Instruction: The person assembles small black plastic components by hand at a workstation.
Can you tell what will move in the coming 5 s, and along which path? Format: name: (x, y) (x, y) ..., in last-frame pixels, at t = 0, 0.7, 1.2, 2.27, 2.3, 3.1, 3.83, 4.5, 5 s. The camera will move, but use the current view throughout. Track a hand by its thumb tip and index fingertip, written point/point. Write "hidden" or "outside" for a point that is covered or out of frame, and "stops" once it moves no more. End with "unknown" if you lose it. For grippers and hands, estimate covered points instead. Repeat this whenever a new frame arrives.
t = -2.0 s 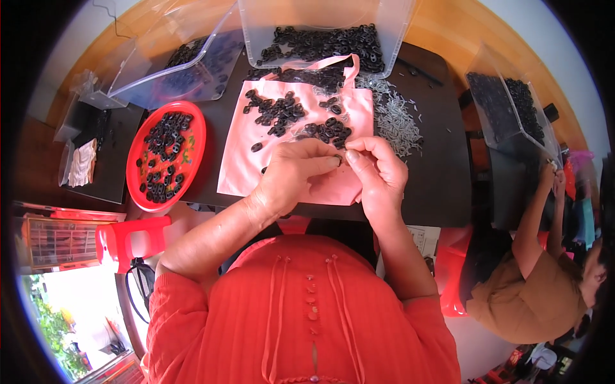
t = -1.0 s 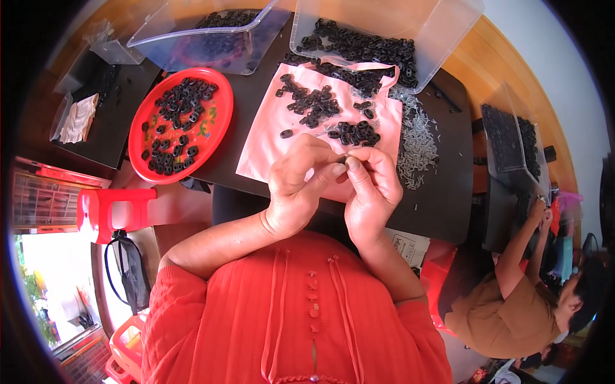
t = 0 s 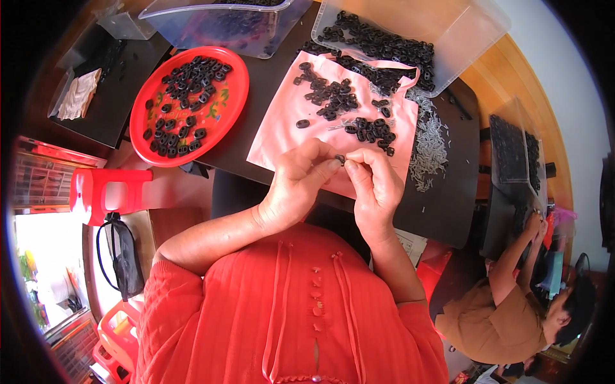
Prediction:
small black plastic insert: (339, 159) (327, 166) (318, 175) (274, 136) (271, 135) (271, 142) (294, 97) (311, 103) (325, 135)
black oval plastic housing: (303, 124) (303, 124) (303, 124) (303, 124) (303, 124) (303, 124) hidden hidden (345, 133)
tiny metal spring: (344, 157) hidden hidden hidden hidden (278, 140) hidden hidden hidden
left hand: (334, 162)/(336, 161) (317, 170)/(320, 167) (319, 181)/(315, 180) (270, 138)/(273, 141) (268, 138)/(270, 141) (267, 145)/(272, 148) (287, 100)/(295, 104) (304, 107)/(311, 107) (320, 139)/(323, 142)
right hand: (350, 161)/(354, 158) (334, 168)/(339, 169) (324, 173)/(331, 178) (327, 333)/(276, 326) (332, 356)/(270, 353) (317, 129)/(310, 122) (290, 155)/(289, 147) (297, 171)/(301, 159) (352, 132)/(351, 126)

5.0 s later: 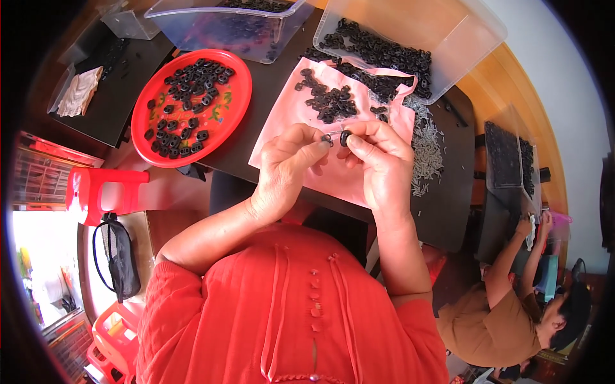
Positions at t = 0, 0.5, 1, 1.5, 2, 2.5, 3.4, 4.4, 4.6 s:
small black plastic insert: (327, 140) (330, 145) (328, 145) (334, 152) (335, 167) (332, 171) (332, 182) (337, 177) (338, 180)
black oval plastic housing: (346, 138) (344, 142) (338, 144) (342, 152) (341, 165) (339, 168) (339, 180) (343, 176) (344, 180)
left hand: (322, 143)/(324, 147) (327, 151)/(327, 150) (325, 152)/(324, 153) (329, 159)/(327, 157) (334, 176)/(340, 158) (338, 182)/(344, 159) (340, 199)/(346, 175) (341, 191)/(349, 173) (341, 193)/(349, 176)
right hand: (353, 138)/(352, 131) (350, 142)/(348, 134) (342, 147)/(340, 143) (346, 151)/(344, 154) (350, 161)/(349, 165) (349, 162)/(347, 168) (348, 174)/(341, 180) (350, 175)/(347, 179) (352, 176)/(346, 181)

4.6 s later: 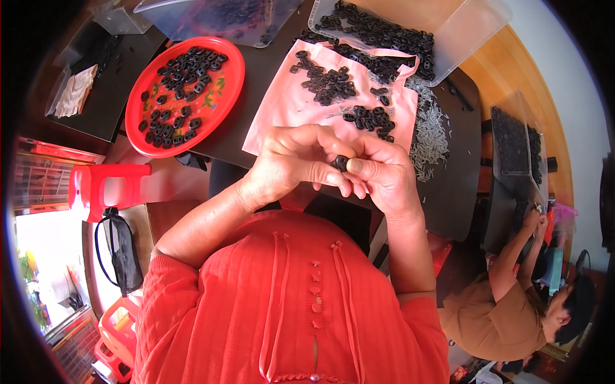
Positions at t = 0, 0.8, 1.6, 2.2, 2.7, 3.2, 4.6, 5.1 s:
black oval plastic housing: hidden hidden (310, 140) (314, 135) (343, 138) (329, 135) stops
thin wooden toothpick: hidden hidden hidden hidden hidden (382, 159) (342, 135) (343, 139)
left hand: (339, 178)/(347, 159) (339, 177)/(340, 162) (218, 93)/(223, 79) (307, 138)/(307, 132) (333, 138)/(337, 120) (320, 142)/(331, 134) (321, 129)/(331, 125) (323, 133)/(332, 129)
right hand: (350, 159)/(344, 165) (344, 161)/(338, 168) (378, 137)/(372, 143) (350, 152)/(352, 148) (346, 147)/(352, 143) (391, 158)/(393, 153) (354, 143)/(353, 136) (356, 143)/(352, 137)

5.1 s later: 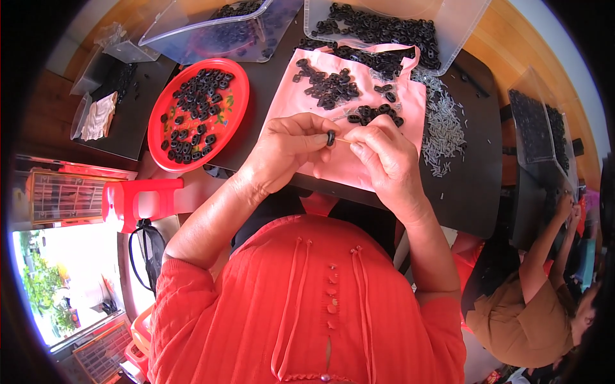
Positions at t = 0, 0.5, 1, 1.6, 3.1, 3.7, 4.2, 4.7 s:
black oval plastic housing: (331, 138) (334, 138) (336, 139) (336, 142) (342, 145) (329, 129) (348, 138) (339, 146)
left hand: (325, 137)/(334, 132) (329, 134)/(338, 134) (329, 135)/(339, 134) (330, 138)/(339, 136) (339, 142)/(346, 140) (318, 126)/(328, 114) (337, 140)/(342, 116) (328, 140)/(334, 145)
right hand: (358, 143)/(353, 137) (357, 147)/(359, 144) (360, 147)/(361, 142) (358, 147)/(361, 143) (362, 153)/(362, 148) (377, 152)/(377, 142) (346, 146)/(350, 130) (337, 151)/(345, 139)

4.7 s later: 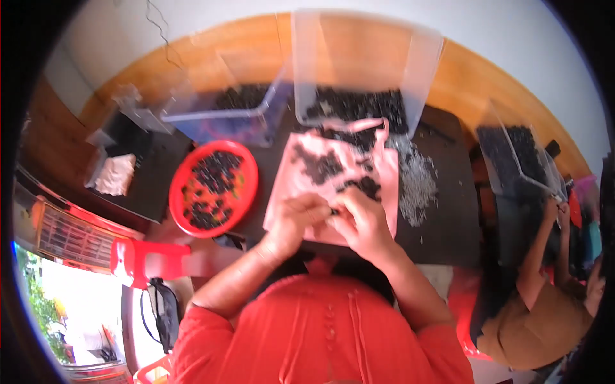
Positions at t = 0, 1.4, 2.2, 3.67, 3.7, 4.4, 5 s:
black oval plastic housing: (333, 211) (346, 193) (341, 195) (342, 197) (342, 197) hidden hidden
left hand: (325, 207)/(330, 212) (341, 197)/(344, 200) (334, 198)/(334, 204) (329, 200)/(329, 207) (331, 200)/(330, 207) (327, 217)/(327, 218) (326, 220)/(324, 223)
right hand: (332, 215)/(337, 206) (351, 191)/(347, 179) (345, 193)/(344, 178) (344, 196)/(346, 179) (345, 196)/(347, 179) (442, 160)/(443, 152) (430, 143)/(429, 142)

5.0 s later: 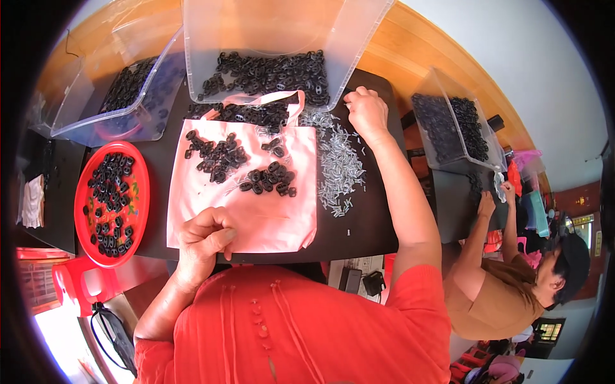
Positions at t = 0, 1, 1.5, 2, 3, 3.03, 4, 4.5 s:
tiny metal spring: hidden hidden hidden hidden hidden hidden (229, 200) (247, 192)
left hand: (231, 229)/(230, 233) (221, 240)/(216, 240) (213, 224)/(211, 221) (234, 205)/(234, 198) (206, 195)/(211, 196) (206, 196)/(211, 196) (228, 215)/(224, 207) (229, 206)/(221, 201)
right hand: (353, 106)/(352, 104) (256, 175)/(248, 168) (280, 217)/(279, 211) (285, 224)/(282, 218) (282, 216)/(280, 212) (280, 213)/(278, 208) (233, 206)/(235, 205) (254, 193)/(256, 195)

